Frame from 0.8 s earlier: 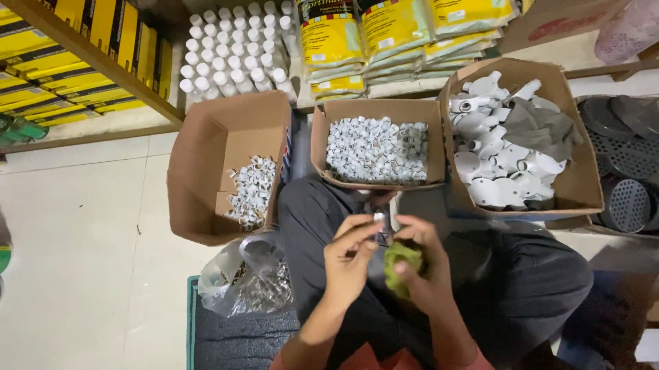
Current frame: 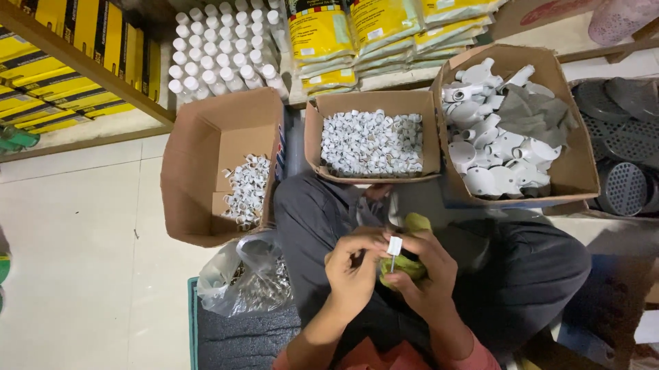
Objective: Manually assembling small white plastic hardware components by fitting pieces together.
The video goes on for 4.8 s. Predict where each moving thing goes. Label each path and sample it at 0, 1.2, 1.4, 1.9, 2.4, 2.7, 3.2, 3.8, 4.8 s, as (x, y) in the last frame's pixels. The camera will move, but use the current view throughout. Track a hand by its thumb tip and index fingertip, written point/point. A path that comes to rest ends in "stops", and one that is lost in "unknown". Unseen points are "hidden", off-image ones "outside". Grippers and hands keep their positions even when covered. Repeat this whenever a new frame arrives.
green cloth: (405, 262) (409, 276) (408, 285) (415, 289) (401, 275) (406, 270) (411, 251) (416, 285) (390, 239)
small white plastic cable clip: (394, 246) (401, 244) (411, 257) (417, 273) (406, 260) (413, 269) (414, 274) (424, 260) (381, 240)
left hand: (381, 246)/(383, 247) (391, 265)/(390, 260) (396, 277)/(390, 276) (406, 291)/(387, 292) (394, 245)/(396, 245) (408, 257)/(405, 256) (413, 264)/(407, 264) (423, 247)/(419, 247) (382, 219)/(382, 223)
right hand: (388, 275)/(391, 242) (412, 284)/(424, 246) (411, 292)/(414, 224) (413, 296)/(409, 266) (403, 295)/(400, 248) (406, 303)/(418, 253) (436, 285)/(417, 271) (417, 255)/(425, 237) (395, 229)/(397, 221)

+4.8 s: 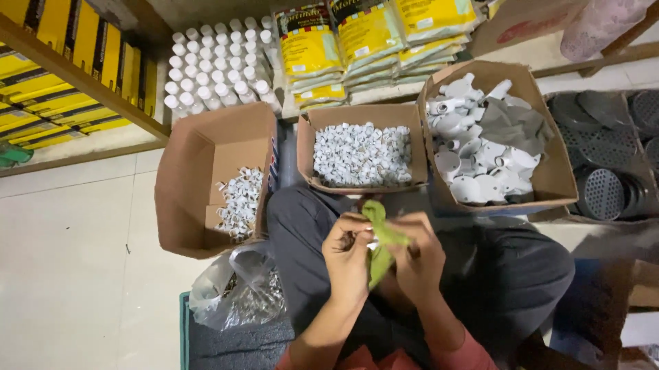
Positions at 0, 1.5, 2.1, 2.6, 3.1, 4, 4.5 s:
green cloth: (381, 242) (311, 237) (403, 236) (409, 244) (417, 229) (395, 253) (390, 238)
small white plastic cable clip: hidden hidden hidden hidden (360, 148) (372, 184) (383, 215)
left hand: (372, 223)/(372, 227) (284, 209)/(290, 202) (383, 228)/(387, 228) (352, 169)/(355, 164) (357, 146)/(359, 156) (383, 222)/(399, 208) (382, 221)/(392, 218)
right hand: (386, 232)/(387, 225) (330, 222)/(327, 214) (444, 231)/(439, 230) (432, 215)/(421, 214) (441, 220)/(443, 200) (409, 222)/(399, 205) (407, 231)/(403, 212)

